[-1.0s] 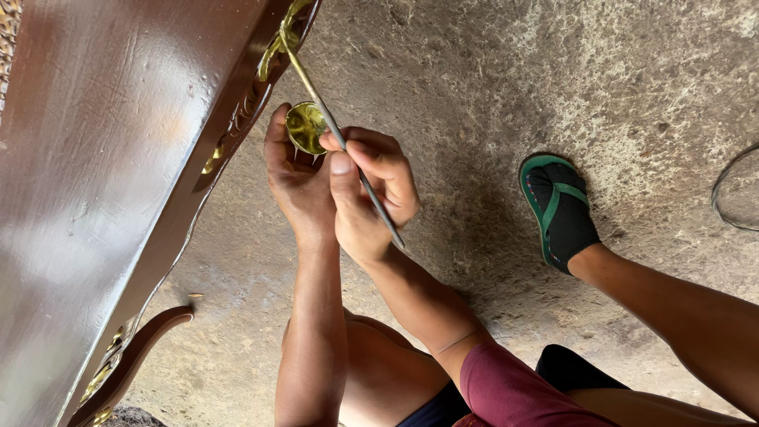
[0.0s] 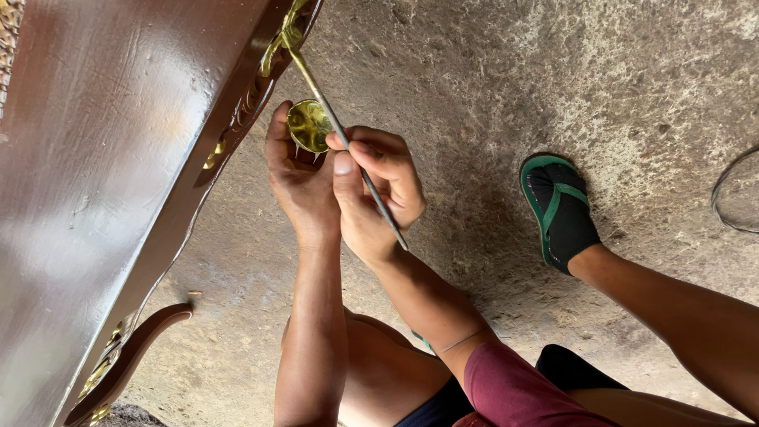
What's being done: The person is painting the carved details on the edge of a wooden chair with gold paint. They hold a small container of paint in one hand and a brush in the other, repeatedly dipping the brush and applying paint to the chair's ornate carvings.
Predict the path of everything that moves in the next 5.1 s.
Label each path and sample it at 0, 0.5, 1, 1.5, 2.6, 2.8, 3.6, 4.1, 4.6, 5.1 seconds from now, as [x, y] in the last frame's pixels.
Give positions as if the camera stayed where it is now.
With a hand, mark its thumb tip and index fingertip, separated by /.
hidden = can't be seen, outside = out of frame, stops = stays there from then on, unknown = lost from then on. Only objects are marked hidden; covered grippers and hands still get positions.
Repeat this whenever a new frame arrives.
small container of gold paint: [310, 126] [308, 126] [316, 108] [298, 177] [280, 300] [277, 306] [285, 295] [262, 304] [245, 322] [251, 320]
thin gray-handled paintbrush: [344, 142] [343, 130] [380, 271] [456, 339] [321, 357] [324, 347] [357, 300] [317, 285] [263, 191] [210, 201]
left hand: [343, 138]/[287, 106] [343, 139]/[283, 105] [346, 125]/[294, 84] [323, 197]/[269, 154] [305, 313]/[248, 285] [303, 315]/[241, 292] [314, 305]/[252, 284] [295, 319]/[231, 290] [275, 338]/[215, 305] [279, 337]/[222, 302]
right hand: [342, 157]/[356, 148] [341, 155]/[353, 144] [379, 270]/[390, 263] [423, 314]/[418, 311] [311, 338]/[292, 352] [315, 331]/[295, 341] [351, 296]/[346, 298] [317, 291]/[312, 278] [270, 211]/[269, 175] [215, 209]/[213, 195]

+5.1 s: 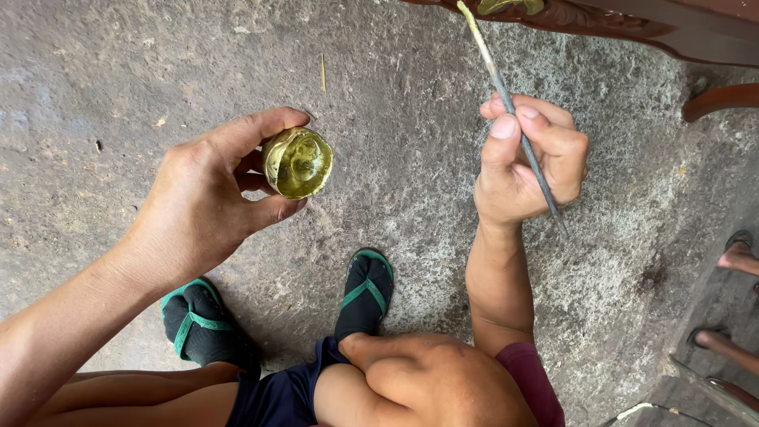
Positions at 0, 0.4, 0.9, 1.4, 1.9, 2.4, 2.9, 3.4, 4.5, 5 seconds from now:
thin gray-handled paintbrush: [512, 114] [529, 122] [516, 119] [525, 117] [519, 125] [534, 124] [573, 119] [618, 109] [580, 116] [591, 121]
right hand: [510, 119]/[526, 119] [524, 123]/[540, 125] [513, 123]/[531, 121] [516, 123]/[532, 121] [516, 122]/[532, 123] [522, 120]/[538, 120] [577, 111]/[578, 121] [604, 85]/[612, 99] [573, 103]/[587, 108] [584, 103]/[591, 112]

